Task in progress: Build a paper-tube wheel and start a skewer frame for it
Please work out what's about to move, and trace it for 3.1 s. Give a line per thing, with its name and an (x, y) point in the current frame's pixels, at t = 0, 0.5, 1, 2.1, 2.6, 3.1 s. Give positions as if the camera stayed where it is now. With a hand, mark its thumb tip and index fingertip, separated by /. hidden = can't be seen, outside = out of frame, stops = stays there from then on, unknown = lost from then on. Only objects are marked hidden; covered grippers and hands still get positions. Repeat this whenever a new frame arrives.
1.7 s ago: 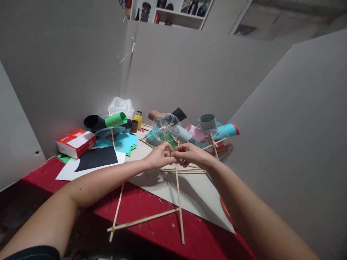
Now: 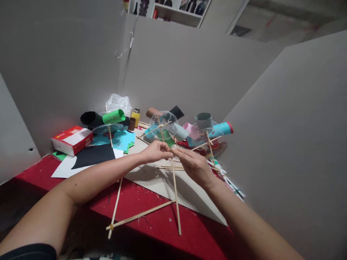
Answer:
right hand: (180, 156)/(169, 152) (174, 153)/(167, 156) (175, 152)/(173, 155) (175, 159)/(178, 161) (181, 155)/(185, 159) (170, 150)/(181, 154)

